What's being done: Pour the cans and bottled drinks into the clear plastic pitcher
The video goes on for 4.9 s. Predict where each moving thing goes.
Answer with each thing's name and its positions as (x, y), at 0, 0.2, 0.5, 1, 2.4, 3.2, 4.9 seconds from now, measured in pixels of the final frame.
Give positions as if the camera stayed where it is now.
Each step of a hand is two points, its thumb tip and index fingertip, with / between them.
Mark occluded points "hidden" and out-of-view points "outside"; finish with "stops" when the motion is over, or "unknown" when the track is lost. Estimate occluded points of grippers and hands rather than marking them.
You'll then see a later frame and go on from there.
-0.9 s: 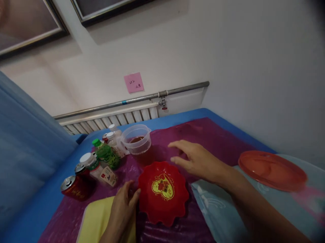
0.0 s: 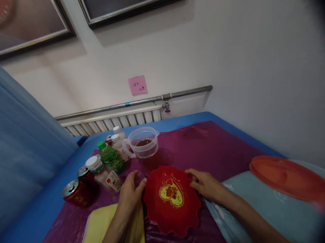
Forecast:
red scalloped plate: (172, 198) (172, 199) (172, 199) (172, 198) (167, 191) (171, 184) (171, 184)
orange pitcher lid: (288, 178) (288, 178) (288, 178) (288, 178) (288, 178) (288, 178) (242, 171)
right hand: (192, 183)/(183, 178) (192, 182)/(183, 177) (192, 183)/(182, 178) (191, 182)/(182, 176) (185, 176)/(176, 169) (250, 129)/(203, 137) (271, 190)/(260, 189)

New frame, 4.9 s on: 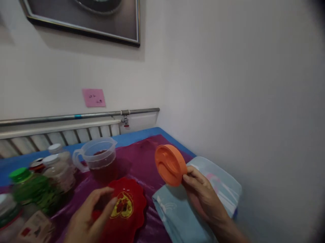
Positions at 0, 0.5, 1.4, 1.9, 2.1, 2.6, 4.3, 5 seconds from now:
orange pitcher lid: (171, 165) (131, 187) (94, 135) (102, 142) (102, 143) (103, 144) (100, 146) (100, 146)
left hand: (115, 201)/(112, 194) (121, 190)/(127, 174) (90, 134)/(91, 131) (102, 138)/(103, 140) (104, 139)/(102, 142) (105, 142)/(104, 145) (26, 233)/outside (89, 225)/(87, 222)
right hand: (182, 173)/(179, 175) (147, 180)/(145, 182) (145, 143)/(143, 145) (146, 145)/(144, 146) (146, 146)/(144, 147) (144, 148)/(143, 148) unknown

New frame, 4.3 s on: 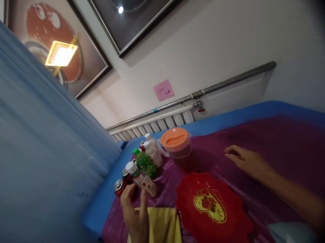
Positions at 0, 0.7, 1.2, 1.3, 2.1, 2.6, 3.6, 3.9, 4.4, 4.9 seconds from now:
red scalloped plate: (211, 208) (211, 213) (221, 178) (227, 169) (230, 168) (234, 159) (230, 166) (228, 166) stops
left hand: (144, 190)/(135, 183) (178, 206)/(176, 201) (176, 208)/(176, 204) (177, 210)/(177, 206) (178, 212)/(178, 207) stops

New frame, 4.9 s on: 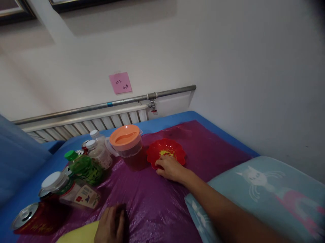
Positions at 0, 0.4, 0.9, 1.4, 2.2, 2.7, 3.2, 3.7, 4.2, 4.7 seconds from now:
clear bottle with green band and white label: (77, 193) (77, 193) (77, 193) (77, 193) (135, 176) (154, 153) (167, 143) stops
white bottle cap: (53, 181) (53, 181) (53, 181) (53, 181) (106, 171) (113, 163) (140, 190) stops
left hand: (122, 211)/(123, 207) (122, 211)/(123, 206) (123, 212)/(124, 206) (67, 208)/(51, 198) (117, 175)/(100, 160) (122, 166)/(112, 154) (141, 196)/(142, 183) (108, 149)/(110, 150) (121, 145)/(124, 145) (121, 146)/(126, 142)
right hand: (158, 170)/(156, 168) (158, 169)/(156, 168) (158, 168)/(157, 168) (153, 162)/(154, 159) (135, 200)/(135, 158) (159, 161)/(155, 139) (164, 148)/(168, 131) (163, 149)/(166, 132) stops

